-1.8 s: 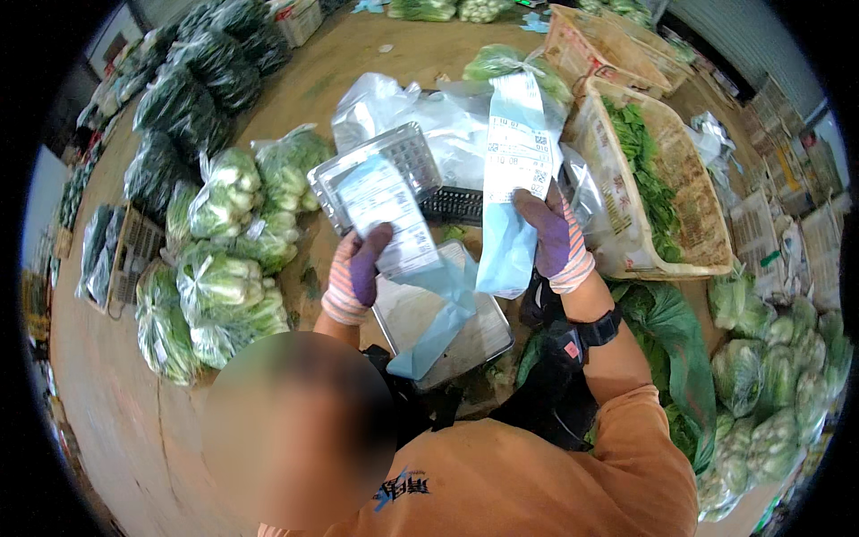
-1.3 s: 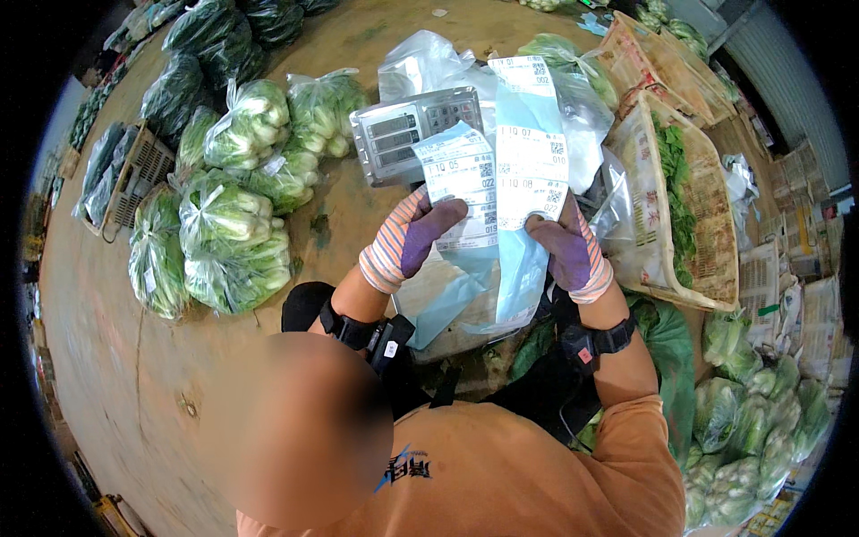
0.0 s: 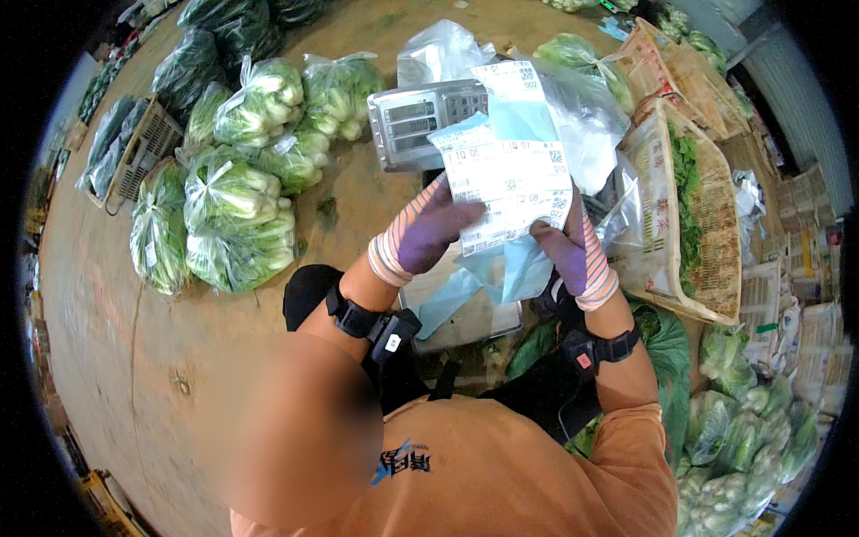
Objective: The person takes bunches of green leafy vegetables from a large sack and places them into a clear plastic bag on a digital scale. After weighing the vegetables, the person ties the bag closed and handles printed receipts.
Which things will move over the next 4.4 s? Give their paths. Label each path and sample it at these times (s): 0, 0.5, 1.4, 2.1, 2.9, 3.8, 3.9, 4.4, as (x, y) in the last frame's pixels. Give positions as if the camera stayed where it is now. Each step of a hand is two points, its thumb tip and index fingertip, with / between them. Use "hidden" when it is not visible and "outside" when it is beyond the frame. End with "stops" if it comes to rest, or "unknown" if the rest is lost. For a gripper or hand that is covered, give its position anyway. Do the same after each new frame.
blue-backed label strip: (479, 195) (471, 203) (459, 183) (466, 177) (465, 176) (460, 181) (458, 176) (449, 173)
blue-backed label strip: (534, 175) (531, 180) (531, 174) (534, 171) (522, 178) (539, 173) (548, 190) (540, 185)
left hand: (484, 210)/(496, 168) (471, 200)/(484, 155) (460, 178)/(487, 161) (465, 183)/(490, 171) (495, 223)/(508, 182) (445, 165)/(471, 154) (430, 150)/(467, 144) (399, 132)/(451, 124)
right hand: (540, 231)/(546, 173) (541, 233)/(544, 175) (537, 236)/(538, 186) (537, 236)/(539, 188) (530, 237)/(528, 187) (546, 227)/(546, 187) (552, 226)/(552, 187) (551, 245)/(550, 191)

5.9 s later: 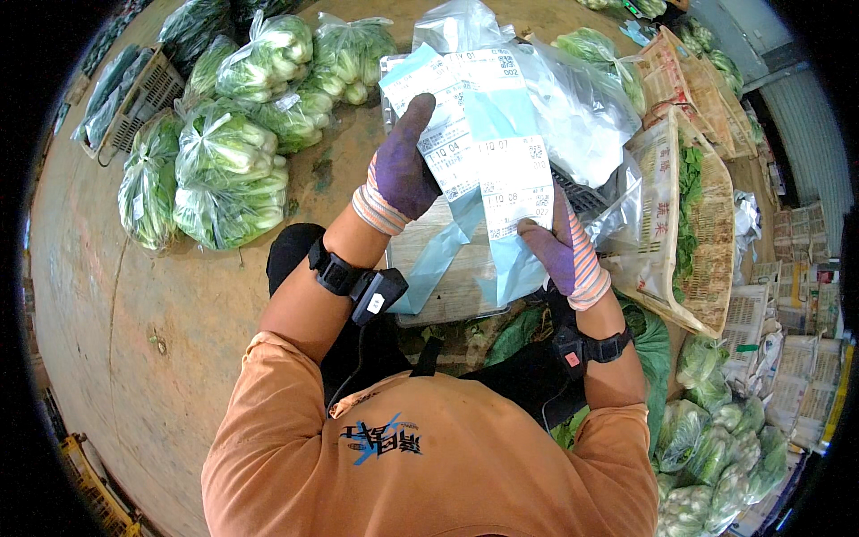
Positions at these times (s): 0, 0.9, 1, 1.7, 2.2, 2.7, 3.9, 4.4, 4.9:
blue-backed label strip: (447, 141) (428, 98) (445, 88) (417, 102) (328, 107) (410, 127) (408, 167) (381, 247) (348, 259)
blue-backed label strip: (513, 172) (494, 185) (491, 193) (429, 200) (350, 164) hidden hidden hidden hidden
clear plastic bag: (617, 204) (617, 204) (617, 204) (617, 204) (617, 204) (617, 204) (617, 188) (547, 113) (568, 144)
left hand: (429, 96)/(469, 90) (456, 134)/(478, 119) (461, 134)/(480, 123) (402, 170)/(412, 155) (317, 104)/(334, 99) (410, 154)/(416, 157) (406, 148)/(418, 196) (369, 222)/(379, 251) (339, 243)/(351, 264)
right hand: (526, 228)/(528, 177) (517, 241)/(511, 192) (513, 248)/(505, 196) (433, 238)/(438, 217) (653, 187)/(642, 174) (561, 176)/(564, 160) (633, 230)/(628, 221) (523, 136)/(518, 132) (542, 172)/(537, 165)

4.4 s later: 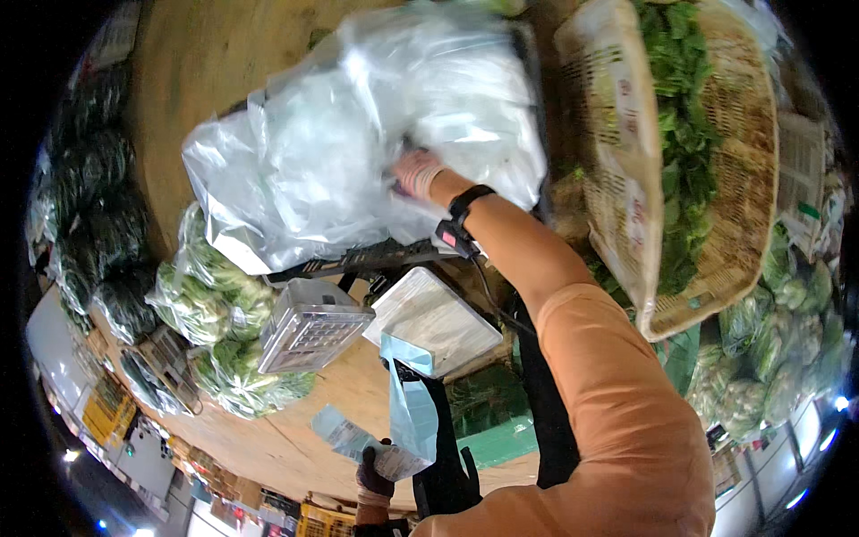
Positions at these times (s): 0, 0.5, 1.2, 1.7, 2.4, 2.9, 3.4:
blue-backed label strip: (380, 450) (373, 444) (271, 449) (197, 470) (227, 459) (159, 436) (196, 435)
digital platform scale: (419, 322) (419, 322) (419, 322) (419, 322) (419, 322) (421, 316) (440, 384)
clear plastic bag: (409, 101) (464, 148) (477, 151) stops
left hand: (366, 452)/(381, 443) (363, 446)/(376, 439) (271, 461)/(277, 444) (169, 466)/(172, 453) (237, 489)/(234, 473) (161, 449)/(164, 438) (192, 440)/(200, 432)
right hand: (404, 178)/(397, 166) (451, 231)/(443, 215) (432, 274)/(438, 221) (448, 524)/(441, 520) (451, 444)/(452, 421) (389, 310)/(369, 298) (466, 445)/(447, 420)

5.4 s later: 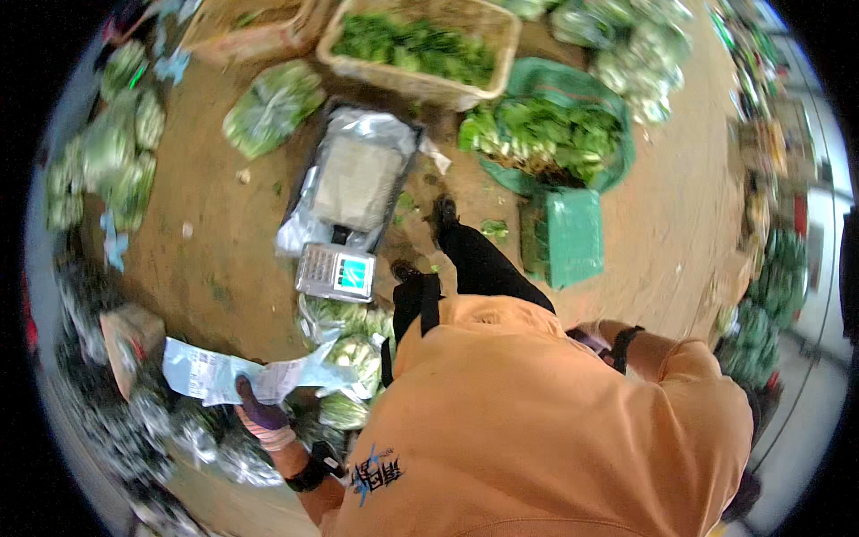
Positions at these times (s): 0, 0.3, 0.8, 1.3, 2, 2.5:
blue-backed label strip: (235, 376) (279, 292) (446, 242) (474, 420) (373, 375) (329, 330)
green tape-wrapped box: (564, 236) (564, 236) (564, 236) (565, 243) (547, 154) (381, 177)
left hand: (254, 385)/(244, 375) (270, 307)/(262, 295) (459, 263)/(452, 256) (457, 421)/(451, 423) (347, 378)/(350, 379) (320, 331)/(326, 327)
right hand: (566, 344)/(566, 348) (582, 391)/(581, 391) (597, 257)/(598, 256) (559, 200)/(559, 200) (568, 179)/(570, 176) (449, 222)/(443, 218)

